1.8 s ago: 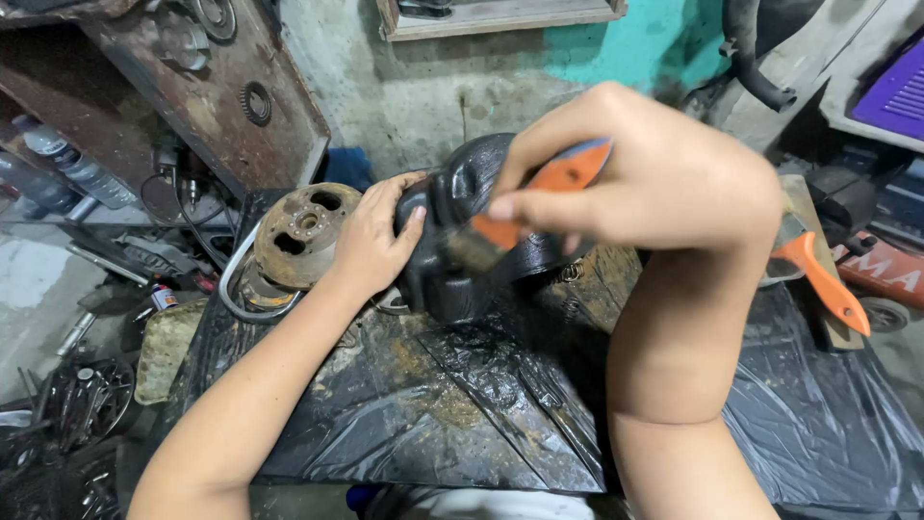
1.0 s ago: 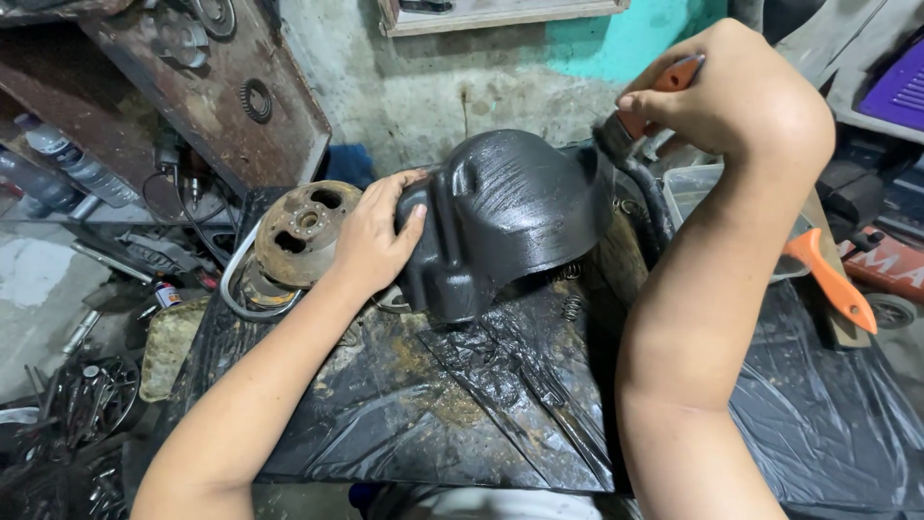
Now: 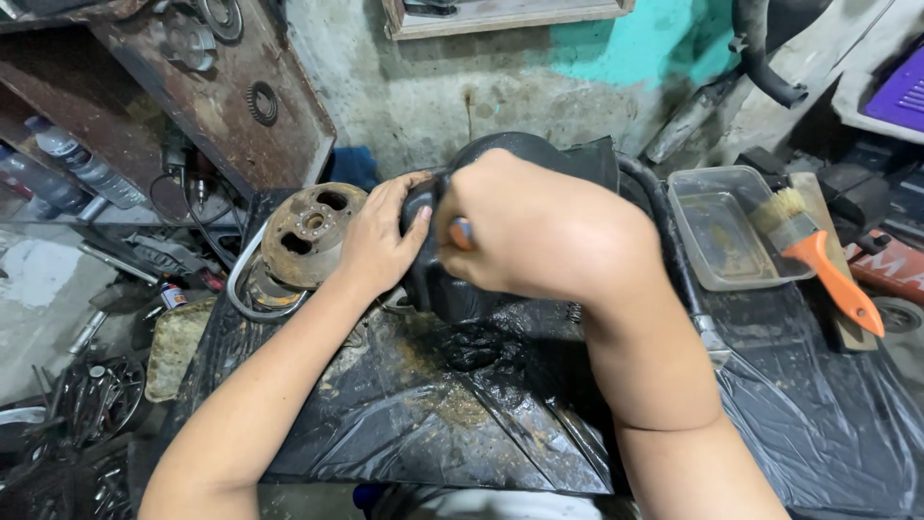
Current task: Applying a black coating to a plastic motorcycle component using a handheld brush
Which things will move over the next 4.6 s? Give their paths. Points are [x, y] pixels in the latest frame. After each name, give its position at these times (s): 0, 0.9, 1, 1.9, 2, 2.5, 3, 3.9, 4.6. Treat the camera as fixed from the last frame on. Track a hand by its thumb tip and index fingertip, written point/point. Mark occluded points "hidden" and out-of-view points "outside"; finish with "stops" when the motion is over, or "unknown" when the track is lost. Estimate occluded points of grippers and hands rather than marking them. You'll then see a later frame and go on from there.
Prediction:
black plastic engine cover: [484, 231] [489, 249] [494, 239] [502, 224] stops
orange-handled paintbrush: [461, 233] [475, 207] [473, 178] [510, 122] [498, 158] [548, 111] [671, 91] [553, 161] [574, 179]
right hand: [457, 254]/[486, 265] [459, 226]/[465, 248] [459, 188]/[465, 211] [477, 125]/[482, 138] [471, 170]/[477, 172] [519, 109]/[529, 126] [664, 91]/[658, 111] [514, 174]/[531, 190] [535, 196]/[539, 207]

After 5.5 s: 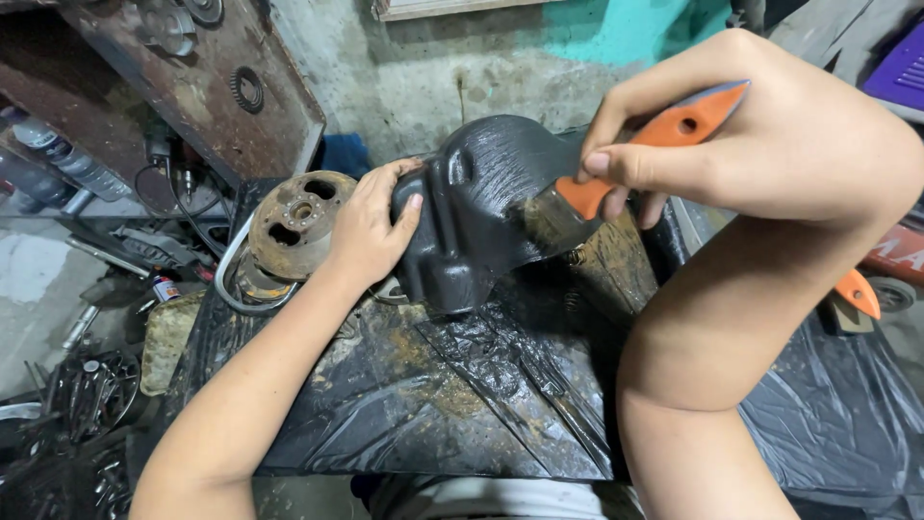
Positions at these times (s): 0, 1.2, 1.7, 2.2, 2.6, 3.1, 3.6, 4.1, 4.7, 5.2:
black plastic engine cover: [495, 209] [494, 209] [492, 210] [475, 214] [489, 214] [486, 216] [480, 218] [473, 222] [492, 215] [481, 240]
orange-handled paintbrush: [628, 163] [649, 128] [579, 151] [498, 211] [484, 124] [490, 198] [486, 204] [485, 221] [492, 141] [432, 210]
left hand: [418, 195]/[416, 169] [417, 195]/[416, 169] [417, 195]/[416, 169] [418, 196]/[415, 167] [417, 197]/[416, 167] [418, 197]/[415, 168] [418, 197]/[416, 168] [418, 195]/[415, 166] [416, 195]/[415, 168] [386, 191]/[410, 165]
right hand: [584, 173]/[586, 201] [640, 130]/[625, 165] [532, 159]/[541, 177] [480, 206]/[499, 239] [441, 137]/[466, 144] [476, 238]/[471, 229] [441, 207]/[456, 194] [451, 223]/[482, 242] [456, 136]/[481, 155] [431, 213]/[426, 221]

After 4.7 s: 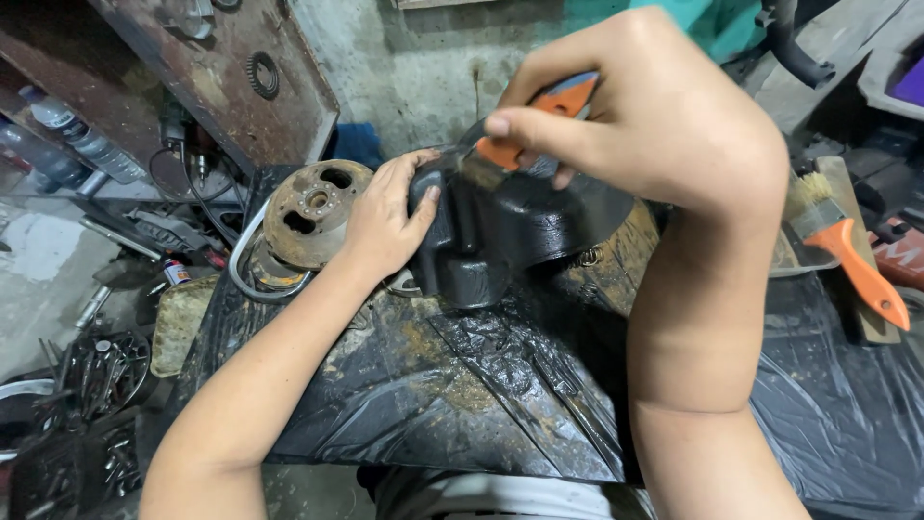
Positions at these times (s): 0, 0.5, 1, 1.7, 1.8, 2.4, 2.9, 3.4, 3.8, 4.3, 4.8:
black plastic engine cover: [510, 209] [499, 235] [496, 238] [509, 240] [511, 239] [504, 240] [502, 233] [502, 247] [500, 231] stops
orange-handled paintbrush: [523, 133] [454, 202] [444, 206] [485, 145] [490, 144] [469, 145] [428, 137] [472, 183] [468, 121] [493, 76] [510, 114]
left hand: [434, 187]/[433, 159] [406, 182]/[429, 156] [377, 199]/[414, 146] [419, 201]/[437, 149] [412, 179]/[434, 145] [431, 211]/[426, 149] [337, 208]/[358, 143] [375, 221]/[385, 163] [405, 221]/[379, 162] [428, 225]/[408, 156] [453, 269]/[431, 154]
right hand: [486, 127]/[510, 148] [453, 205]/[447, 214] [415, 209]/[444, 219] [439, 138]/[483, 160] [444, 135]/[502, 155] [437, 181]/[451, 167] [435, 150]/[411, 146] [465, 211]/[443, 220] [439, 138]/[452, 147] [458, 77]/[470, 99] [495, 126]/[492, 153]

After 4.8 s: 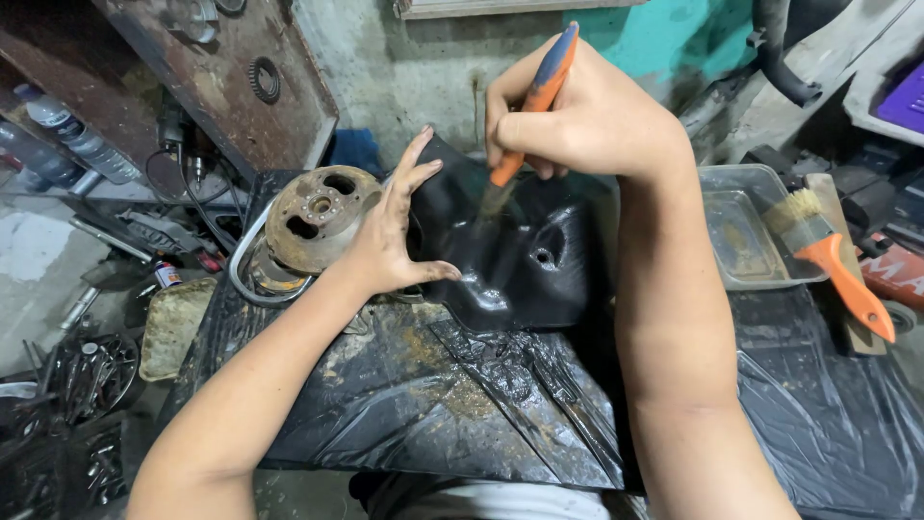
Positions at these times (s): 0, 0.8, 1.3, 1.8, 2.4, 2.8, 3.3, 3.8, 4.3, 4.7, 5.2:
black plastic engine cover: [514, 238] [509, 242] [510, 245] [514, 248] [512, 254] [510, 250] [523, 245] [531, 248] [532, 247] [523, 249] [523, 248]
orange-handled paintbrush: [524, 127] [524, 166] [478, 178] [478, 183] [462, 217] [487, 145] [532, 160] [571, 151] [580, 122] [571, 192] [507, 99]
left hand: [459, 277]/[441, 163] [468, 266]/[446, 171] [467, 275]/[452, 175] [464, 265]/[444, 174] [444, 224]/[449, 177] [441, 223]/[446, 169] [458, 282]/[434, 212] [464, 294]/[453, 254] [463, 294]/[455, 253] [460, 291]/[431, 258] [463, 293]/[438, 264]
right hand: [509, 139]/[505, 164] [507, 189]/[498, 219] [462, 197]/[447, 203] [419, 211]/[478, 230] [438, 237]/[466, 247] [444, 165]/[512, 174] [524, 179]/[509, 183] [563, 161]/[547, 163] [576, 132]/[568, 138] [564, 195]/[559, 219] [460, 103]/[480, 104]

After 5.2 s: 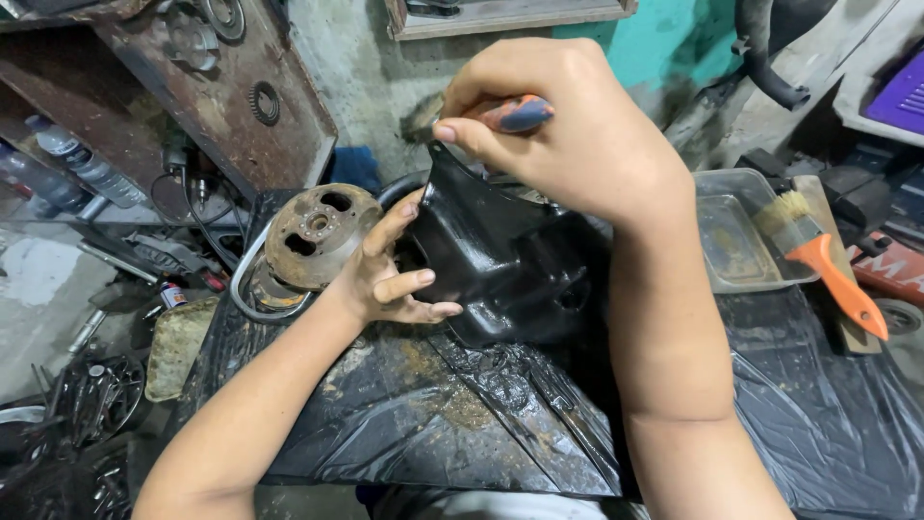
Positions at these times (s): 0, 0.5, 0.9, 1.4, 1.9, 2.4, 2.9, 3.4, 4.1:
black plastic engine cover: [513, 259] [499, 260] [494, 252] [503, 247] [513, 249] [514, 249] [513, 251] [511, 250] [509, 245]
orange-handled paintbrush: [484, 118] [468, 173] [499, 213] [586, 137] [715, 75] [669, 93] [656, 92] [644, 119] [599, 136]
left hand: [456, 305]/[429, 276] [442, 298]/[404, 243] [390, 234]/[353, 203] [375, 201]/[375, 175] [404, 223]/[402, 235] [455, 290]/[444, 204] [458, 281]/[447, 210] [455, 279]/[453, 203] [451, 250]/[443, 191]
right hand: [440, 124]/[459, 124] [452, 179]/[445, 191] [487, 218]/[490, 237] [572, 129]/[544, 113] [701, 79]/[716, 54] [656, 103]/[656, 83] [653, 100]/[637, 94] [645, 132]/[624, 139] [615, 164]/[641, 180]

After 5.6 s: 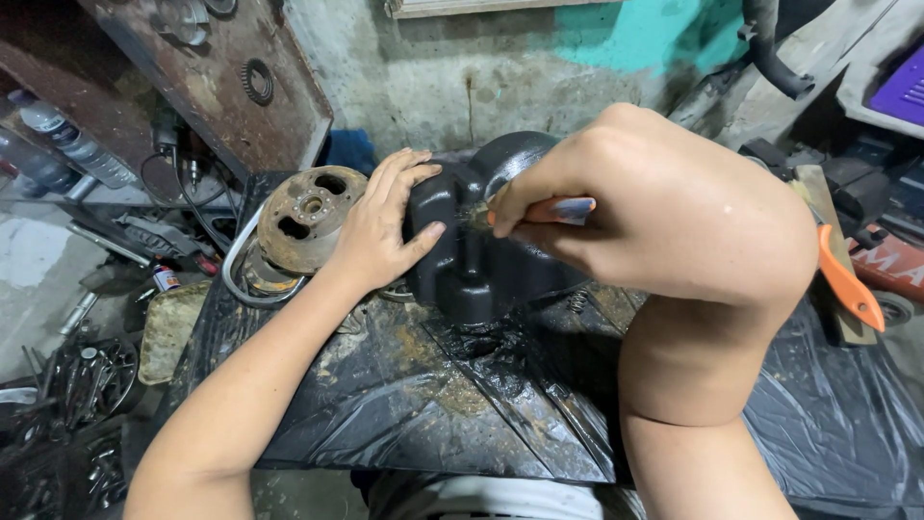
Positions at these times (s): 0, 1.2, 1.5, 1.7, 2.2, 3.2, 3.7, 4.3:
black plastic engine cover: [498, 234] [503, 232] [505, 224] [501, 216] [511, 211] stops
orange-handled paintbrush: [531, 212] [556, 99] [569, 158] [554, 157] [794, 144] [543, 252] [671, 143] [682, 133]
left hand: [442, 223]/[436, 171] [433, 222]/[438, 170] [429, 209]/[435, 162] [422, 192]/[414, 150] [423, 192]/[424, 162] [428, 202]/[429, 166] stops
right hand: [554, 231]/[505, 239] [530, 110]/[525, 106] [536, 178]/[529, 173] [512, 154]/[525, 162] [753, 140]/[738, 133] [515, 287]/[515, 276] [635, 149]/[645, 165] [688, 115]/[676, 116]

